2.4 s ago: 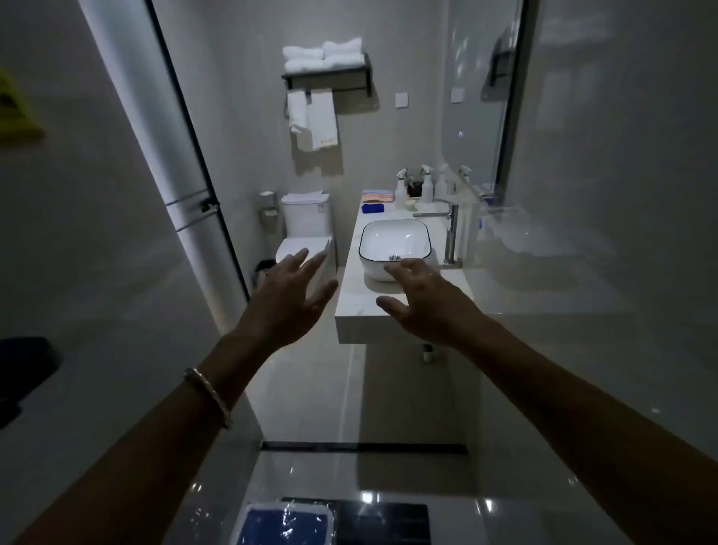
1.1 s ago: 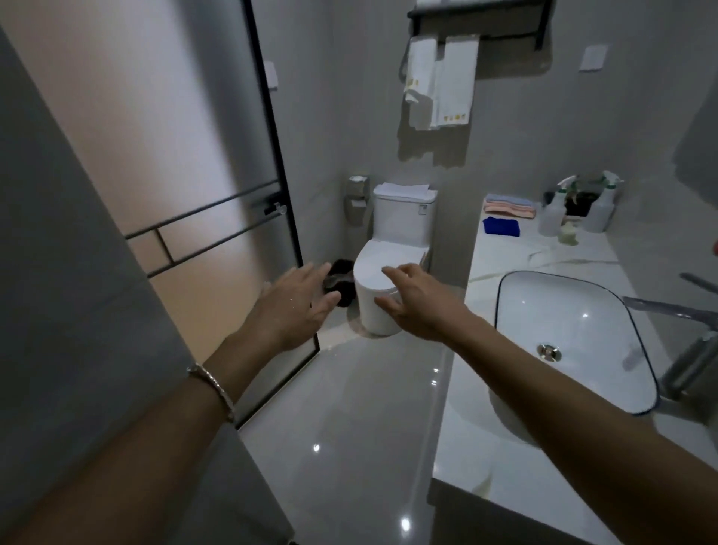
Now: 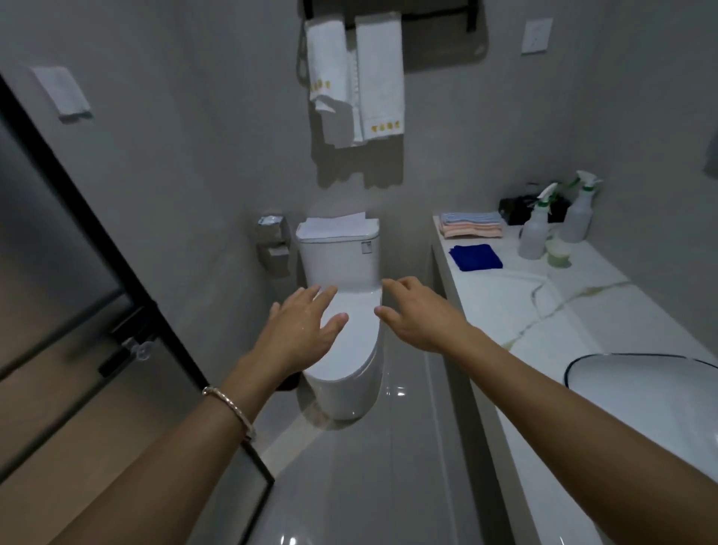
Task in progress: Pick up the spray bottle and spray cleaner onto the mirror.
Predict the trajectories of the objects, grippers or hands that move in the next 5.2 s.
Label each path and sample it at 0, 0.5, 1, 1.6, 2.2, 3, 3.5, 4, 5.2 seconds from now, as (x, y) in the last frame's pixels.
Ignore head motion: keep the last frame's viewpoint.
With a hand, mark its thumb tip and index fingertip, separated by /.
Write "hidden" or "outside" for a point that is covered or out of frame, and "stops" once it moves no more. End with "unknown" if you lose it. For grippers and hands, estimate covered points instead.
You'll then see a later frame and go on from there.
translucent white spray bottle with green trigger: (535, 231) (535, 231) (535, 231) (535, 231) (535, 231) (534, 233) (593, 175) (696, 89) outside
left hand: (345, 310)/(333, 278) (351, 231)/(345, 217) (420, 192)/(425, 182) (550, 197)/(562, 189) (541, 195)/(549, 192) (514, 208)/(520, 202) (577, 164)/(591, 155) (653, 91)/(681, 71) outside
right hand: (373, 306)/(380, 276) (365, 229)/(371, 214) (437, 195)/(449, 185) (567, 205)/(588, 202) (545, 208)/(569, 205) (525, 201)/(539, 205) (583, 121)/(607, 120) (673, 26)/(693, 19) outside

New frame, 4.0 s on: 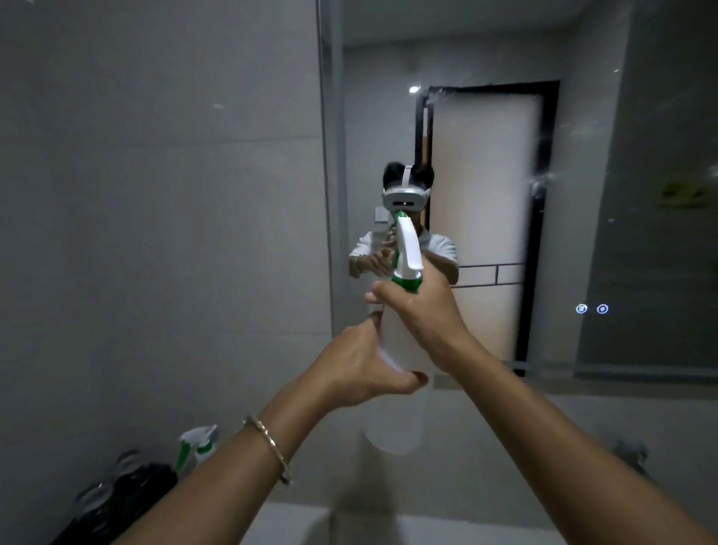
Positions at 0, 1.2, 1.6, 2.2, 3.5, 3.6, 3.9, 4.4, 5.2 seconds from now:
translucent white spray bottle with green trigger: (399, 343) (429, 260) (435, 266) (453, 283) outside outside outside outside outside
left hand: (426, 378)/(408, 337) (338, 194)/(329, 132) (340, 210)/(332, 157) (357, 221)/(356, 175) outside/(704, 193) outside outside outside outside
right hand: (372, 288)/(385, 278) (391, 164)/(396, 165) (388, 167)/(403, 174) (419, 191)/(423, 189) outside outside outside outside outside

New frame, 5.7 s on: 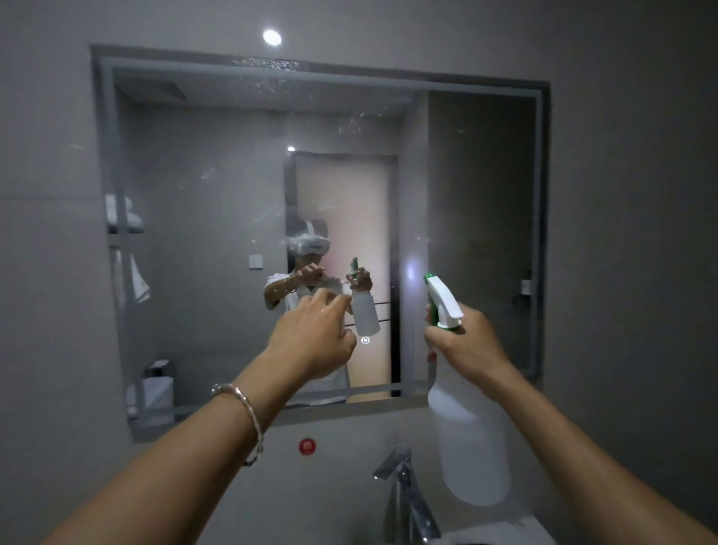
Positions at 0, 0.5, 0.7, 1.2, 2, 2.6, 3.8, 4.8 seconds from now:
translucent white spray bottle with green trigger: (463, 399) (287, 410) (213, 435) (118, 506) outside (245, 530) (459, 542) (650, 524)
left hand: (353, 322)/(352, 284) (184, 339)/(185, 296) (120, 358)/(120, 312) (12, 416)/(18, 374) (82, 487)/(90, 450) (148, 450)/(161, 414) (350, 440)/(347, 399) (538, 421)/(515, 387)
right hand: (429, 335)/(429, 329) (253, 340)/(263, 335) (171, 358)/(179, 355) (76, 419)/(88, 416) (128, 511)/(146, 495) (230, 440)/(237, 434) (435, 450)/(434, 441) (597, 439)/(596, 436)

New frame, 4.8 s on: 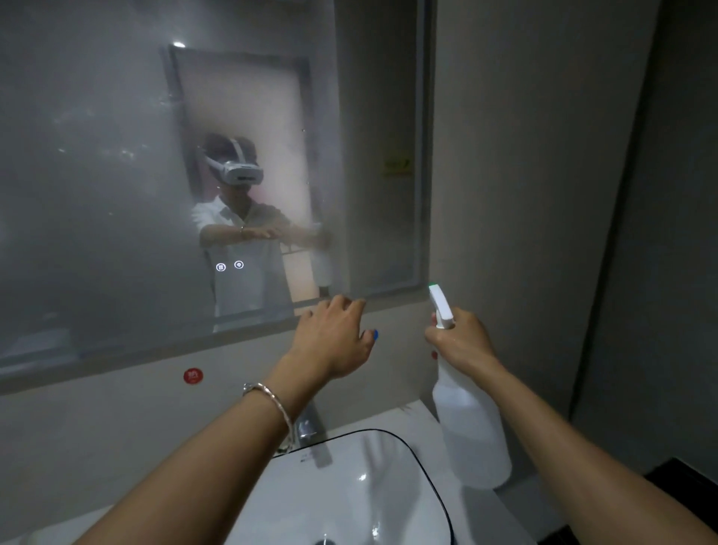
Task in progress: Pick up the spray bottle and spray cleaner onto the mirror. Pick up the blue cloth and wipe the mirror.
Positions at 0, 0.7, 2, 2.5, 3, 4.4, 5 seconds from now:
translucent white spray bottle with green trigger: (461, 396) (408, 300) outside outside outside outside outside
left hand: (374, 324)/(362, 295) (335, 241)/(323, 216) outside outside outside outside outside
right hand: (431, 333)/(433, 330) (382, 234)/(383, 231) outside outside outside outside outside

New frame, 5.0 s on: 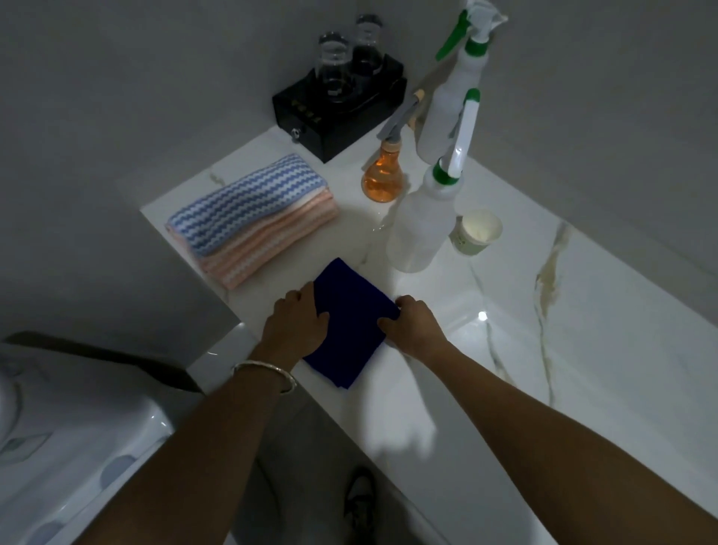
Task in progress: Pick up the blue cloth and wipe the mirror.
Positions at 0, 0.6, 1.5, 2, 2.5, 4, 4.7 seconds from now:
folded dark blue cloth: (348, 321) (395, 301) outside outside outside hidden hidden
left hand: (328, 309)/(308, 279) (392, 281)/(373, 280) outside outside outside unknown
right hand: (381, 320)/(394, 315) (448, 296)/(454, 288) outside outside outside unknown

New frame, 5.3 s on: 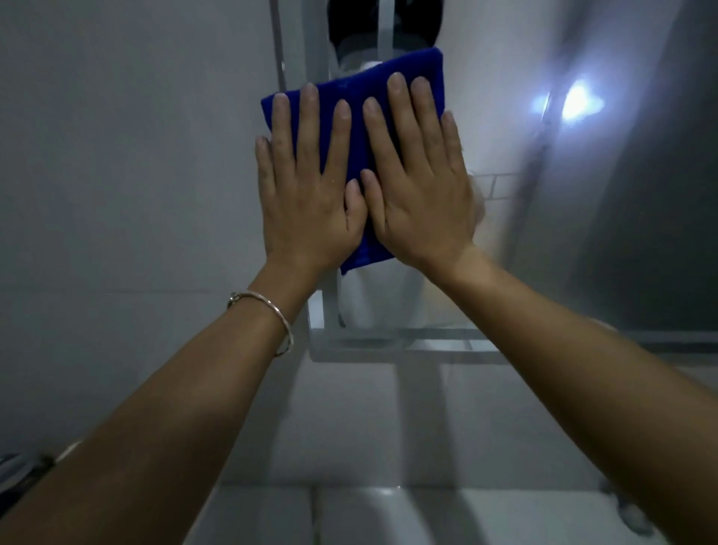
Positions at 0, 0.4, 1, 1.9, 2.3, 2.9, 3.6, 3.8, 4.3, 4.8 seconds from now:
folded dark blue cloth: (359, 163) (334, 251) (329, 323) (342, 338) (395, 335) (677, 337) outside outside outside outside
left hand: (349, 172)/(330, 101) (329, 262)/(300, 220) (331, 335)/(300, 306) (337, 361)/(308, 330) (394, 354)/(368, 333) (653, 356)/(686, 319) outside outside outside outside
right hand: (370, 159)/(382, 94) (337, 252)/(338, 204) (337, 328)/(329, 291) (365, 331)/(354, 303) (427, 342)/(401, 326) (678, 345)/(707, 320) outside outside outside outside

